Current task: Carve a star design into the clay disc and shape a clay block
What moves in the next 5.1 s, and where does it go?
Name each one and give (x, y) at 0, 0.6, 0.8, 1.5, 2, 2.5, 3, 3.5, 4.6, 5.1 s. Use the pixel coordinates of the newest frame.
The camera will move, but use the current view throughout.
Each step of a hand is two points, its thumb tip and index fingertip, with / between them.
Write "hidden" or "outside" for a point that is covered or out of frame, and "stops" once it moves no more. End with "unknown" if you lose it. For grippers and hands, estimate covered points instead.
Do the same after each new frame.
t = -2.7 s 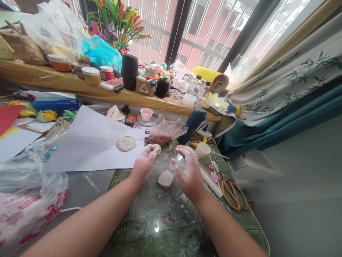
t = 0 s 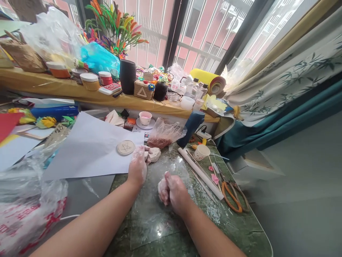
square grey clay block: (162, 190) (165, 188) (166, 187) (165, 190) (165, 193) (165, 189) (165, 188) (167, 189) (185, 174) (180, 178)
left hand: (144, 145)/(149, 150) (145, 146)/(149, 151) (146, 146)/(149, 151) (146, 146)/(150, 150) (146, 145)/(150, 150) (146, 146)/(150, 150) (147, 145)/(150, 150) (146, 146)/(150, 150) (156, 150)/(152, 150) (158, 151)/(157, 153)
right hand: (171, 168)/(169, 197) (168, 158)/(169, 181) (177, 150)/(176, 172) (161, 165)/(164, 191) (163, 163)/(165, 186) (157, 201)/(160, 171) (160, 192)/(162, 175) (164, 194)/(164, 179) (184, 174)/(185, 167) (178, 182)/(179, 176)

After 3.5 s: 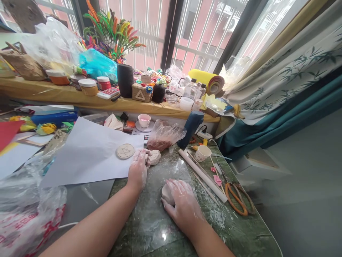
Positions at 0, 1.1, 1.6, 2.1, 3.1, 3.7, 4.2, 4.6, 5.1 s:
square grey clay block: (168, 193) (186, 177) (181, 182) (178, 181) (172, 181) (176, 192) (169, 187) (179, 182) (170, 187)
left hand: (145, 149)/(149, 153) (155, 153)/(151, 154) (157, 154)/(156, 156) stops
right hand: (165, 198)/(165, 182) (185, 177)/(186, 170) (179, 185)/(180, 180) (177, 186)/(177, 181) (174, 186)/(175, 177) (179, 186)/(178, 179) (175, 190)/(174, 178) (176, 188)/(177, 184) (173, 190)/(172, 187)

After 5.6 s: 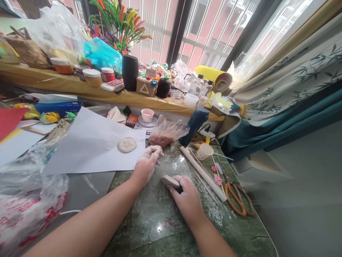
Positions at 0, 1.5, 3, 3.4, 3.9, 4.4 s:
square grey clay block: (170, 182) (172, 180) (172, 183) (182, 179) (177, 182) (174, 181)
right hand: (171, 186)/(170, 180) (172, 184)/(173, 182) (171, 185)/(171, 181) (182, 183)/(187, 175) (175, 184)/(176, 179) (174, 184)/(176, 173)

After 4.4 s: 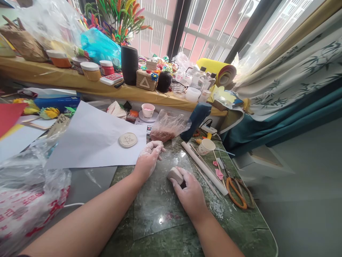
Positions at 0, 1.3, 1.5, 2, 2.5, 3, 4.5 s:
square grey clay block: (175, 176) (178, 173) (177, 175) (172, 177) (165, 187) (166, 185) (170, 180)
right hand: (175, 179)/(177, 169) (177, 177)/(177, 171) (176, 178)/(176, 173) (173, 178)/(172, 170) (172, 205)/(169, 192) (163, 194)/(167, 174) (180, 156)/(175, 149)

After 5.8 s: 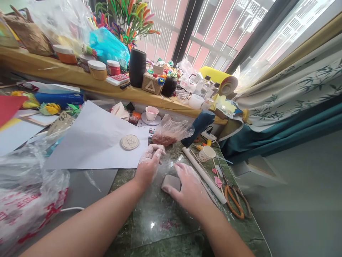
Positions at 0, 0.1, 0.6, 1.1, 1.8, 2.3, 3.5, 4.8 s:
square grey clay block: (171, 184) (171, 184) (169, 185) (215, 167) (168, 188) (165, 188) (169, 188) (175, 190)
right hand: (167, 181)/(171, 165) (166, 191)/(172, 171) (167, 194)/(172, 181) (206, 181)/(209, 175) (197, 150)/(195, 180) (161, 160)/(165, 183) (167, 159)/(172, 178) (203, 161)/(196, 176)

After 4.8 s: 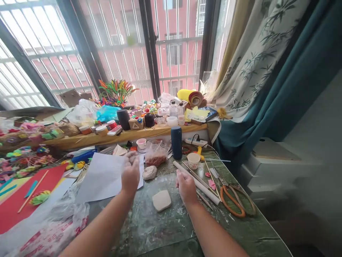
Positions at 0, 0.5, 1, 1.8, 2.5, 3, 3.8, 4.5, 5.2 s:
square grey clay block: (161, 201) (161, 201) (163, 198) (166, 199) (166, 196) (156, 182) (166, 194) (152, 179) (162, 193)
right hand: (176, 169)/(178, 184) (184, 171)/(185, 187) (175, 180)/(174, 173) (173, 183)/(171, 181) (173, 183)/(170, 181) (174, 181)/(171, 179) (180, 175)/(178, 172) (177, 179)/(175, 175) (177, 179)/(175, 176)

